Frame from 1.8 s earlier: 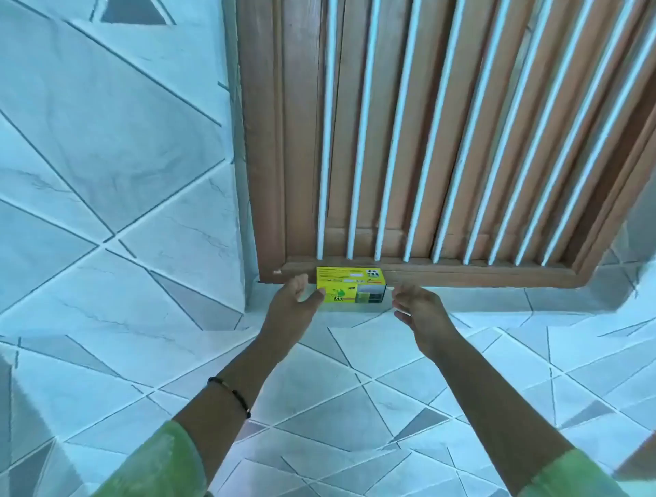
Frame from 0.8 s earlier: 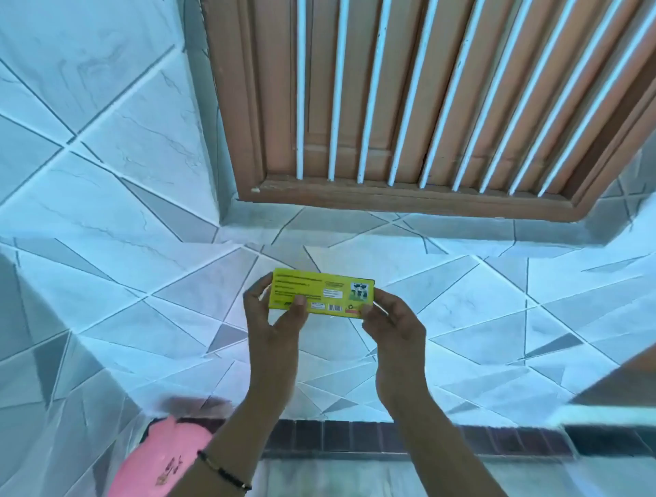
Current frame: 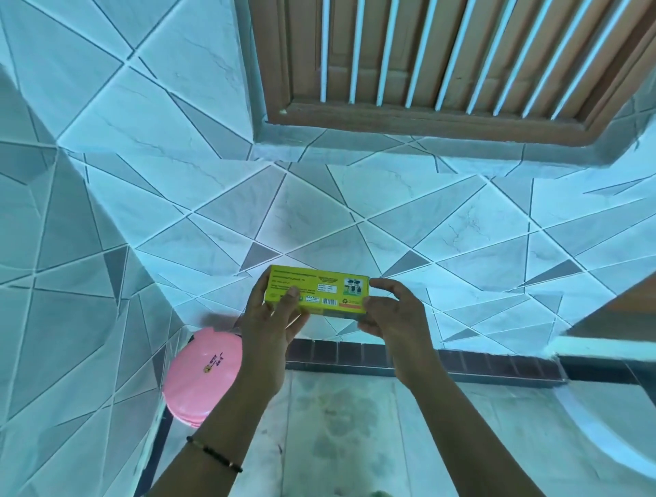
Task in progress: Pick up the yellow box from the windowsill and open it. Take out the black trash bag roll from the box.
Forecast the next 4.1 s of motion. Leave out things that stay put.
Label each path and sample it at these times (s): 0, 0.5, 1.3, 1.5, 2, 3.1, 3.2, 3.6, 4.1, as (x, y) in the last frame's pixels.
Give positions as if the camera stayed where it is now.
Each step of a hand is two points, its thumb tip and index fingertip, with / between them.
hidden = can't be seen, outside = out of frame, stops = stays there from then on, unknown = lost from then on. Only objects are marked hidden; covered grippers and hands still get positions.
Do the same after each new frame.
yellow cardboard box: (317, 292) (283, 301) (293, 295) (310, 282) (288, 223) hidden hidden (321, 124) (321, 124)
black trash bag roll: hidden hidden hidden hidden (371, 260) hidden hidden (372, 266) (352, 310)
left hand: (296, 291)/(282, 267) (258, 300)/(253, 283) (268, 290)/(258, 265) (298, 272)/(279, 233) (263, 215)/(244, 189) unknown
right hand: (365, 301)/(365, 284) (372, 317)/(356, 284) (338, 331)/(336, 299) (336, 329)/(335, 305) (394, 283)/(401, 263) unknown

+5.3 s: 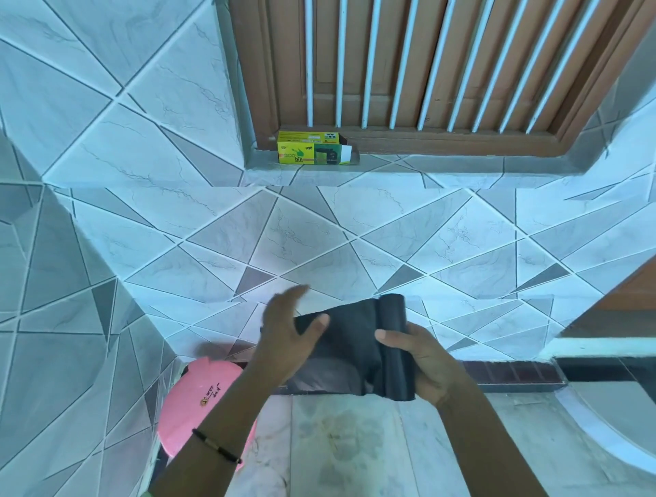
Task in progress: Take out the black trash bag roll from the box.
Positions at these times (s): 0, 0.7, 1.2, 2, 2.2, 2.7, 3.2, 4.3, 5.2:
black trash bag roll: (395, 346) (414, 347) (407, 346) (403, 347) (417, 342) (389, 338) (412, 333) (389, 322) (367, 331)
black trash bag: (330, 348) (322, 358) (307, 355) (349, 349) (343, 342) (323, 385) (296, 378) (328, 361) (314, 397)
left hand: (329, 314)/(306, 284) (318, 312)/(308, 327) (319, 313)/(319, 316) (337, 304)/(331, 314) (312, 296)/(305, 306) (357, 310)/(351, 319) (334, 298)/(331, 310) (365, 301)/(350, 316) (343, 310)/(336, 316)
right hand: (375, 337)/(363, 329) (411, 323)/(379, 321) (393, 323)/(369, 322) (390, 322)/(370, 322) (401, 324)/(383, 321) (366, 322)/(351, 320) (400, 314)/(376, 313) (366, 303)/(361, 302) (347, 315)/(348, 313)

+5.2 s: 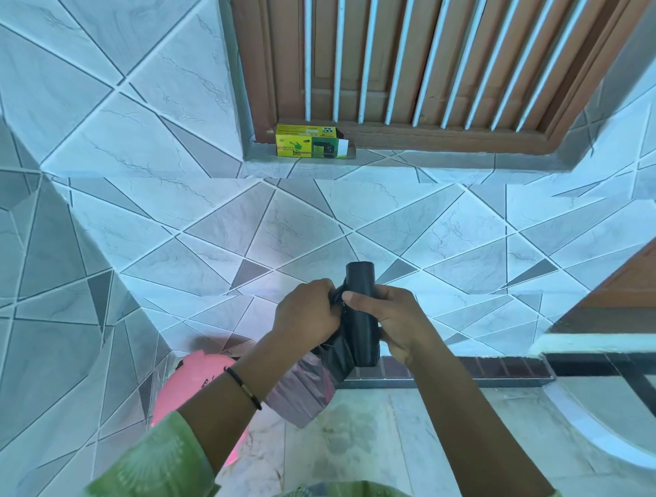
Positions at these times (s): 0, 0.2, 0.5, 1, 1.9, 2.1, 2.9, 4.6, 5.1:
black trash bag roll: (362, 314) (359, 318) (359, 318) (368, 321) (369, 319) (367, 320) (360, 324) (375, 313) (416, 301)
black trash bag: (310, 377) (313, 386) (314, 387) (309, 379) (303, 386) (301, 396) (310, 389) (282, 374) (266, 375)
left hand: (338, 294)/(332, 300) (337, 301)/(334, 300) (337, 304)/(335, 308) (343, 324)/(343, 323) (346, 338)/(340, 337) (339, 338)/(338, 334) (340, 342)/(347, 334) (341, 308)/(328, 324) (300, 290)/(278, 311)
right hand: (343, 297)/(344, 296) (338, 303)/(344, 297) (339, 302)/(346, 300) (347, 301)/(348, 311) (348, 297)/(344, 305) (346, 297)/(343, 309) (340, 298)/(325, 318) (348, 285)/(349, 312) (391, 276)/(391, 297)

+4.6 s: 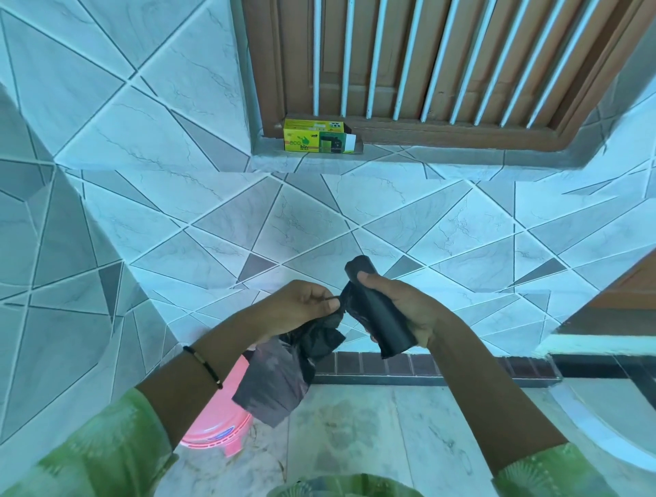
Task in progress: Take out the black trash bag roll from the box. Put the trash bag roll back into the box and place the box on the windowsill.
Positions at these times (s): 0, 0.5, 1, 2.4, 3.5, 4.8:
yellow cardboard box: (316, 136) (316, 136) (316, 136) (322, 130) (354, 226) (366, 255)
black trash bag roll: (379, 306) (421, 295) (387, 262) (381, 146) (455, 216) (436, 245)
black trash bag: (287, 364) (271, 365) (293, 365) (280, 203) (332, 290) (332, 336)
left hand: (346, 301)/(333, 317) (306, 282)/(283, 303) (383, 291)/(377, 273) (314, 143)/(302, 115) (351, 252)/(337, 218) (362, 280)/(341, 243)
right hand: (353, 278)/(353, 305) (396, 270)/(396, 291) (381, 254)/(377, 250) (393, 149)/(403, 142) (463, 233)/(476, 211) (438, 247)/(468, 228)

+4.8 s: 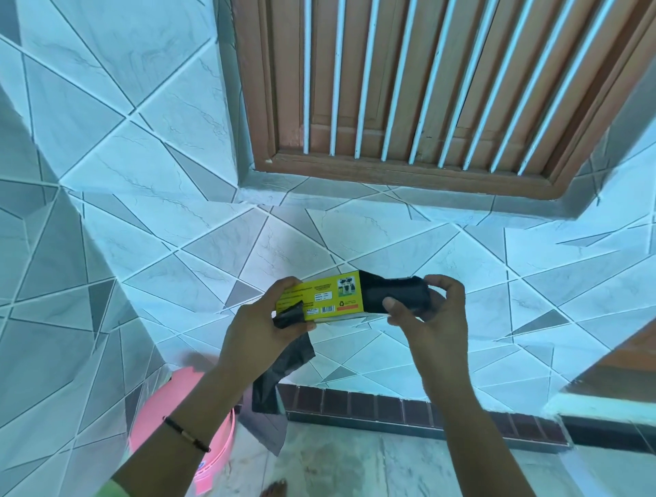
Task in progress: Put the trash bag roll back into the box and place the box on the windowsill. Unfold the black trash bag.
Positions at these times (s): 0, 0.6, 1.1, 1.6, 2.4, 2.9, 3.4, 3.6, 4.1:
yellow cardboard box: (320, 298) (329, 304) (349, 303) (350, 293) (328, 190) (333, 174) stops
black trash bag: (275, 381) (277, 379) (287, 388) (296, 359) (282, 258) (294, 229) (305, 221) (316, 230) (338, 256)
left hand: (315, 323)/(299, 283) (321, 328)/(309, 286) (337, 325)/(328, 281) (339, 309)/(331, 270) (317, 195)/(301, 177) (321, 172)/(304, 166) (305, 186)/(290, 186) (313, 197)/(305, 202) (335, 283)/(337, 283)
right hand: (388, 297)/(421, 279) (386, 295)/(422, 267) (391, 290)/(393, 261) (388, 278)/(384, 258) (344, 211)/(349, 183) (349, 182)/(358, 167) (322, 218)/(335, 207) (310, 251)/(324, 236) (357, 259)/(353, 259)

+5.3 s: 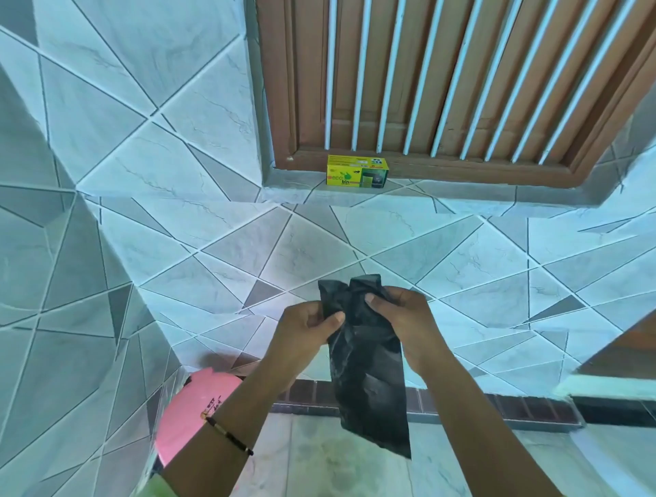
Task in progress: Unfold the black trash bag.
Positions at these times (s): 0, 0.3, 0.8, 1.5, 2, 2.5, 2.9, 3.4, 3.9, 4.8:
black trash bag: (366, 359) (347, 361) (336, 368) (335, 354) (339, 354) (341, 370) (315, 346) (309, 372) (330, 353) (299, 399)
left hand: (345, 311)/(348, 309) (328, 294)/(330, 296) (322, 310)/(326, 313) (328, 343)/(335, 335) (316, 317)/(303, 319) (328, 331)/(330, 336) (273, 317)/(278, 320) (314, 333)/(295, 334) (294, 355)/(290, 341) (253, 330)/(265, 340)
right hand: (365, 297)/(360, 299) (351, 316)/(349, 314) (342, 336)/(340, 334) (348, 331)/(346, 335) (350, 330)/(346, 341) (355, 319)/(349, 343) (348, 372)/(360, 382) (321, 351)/(328, 357) (406, 327)/(393, 326) (347, 368)/(351, 363)

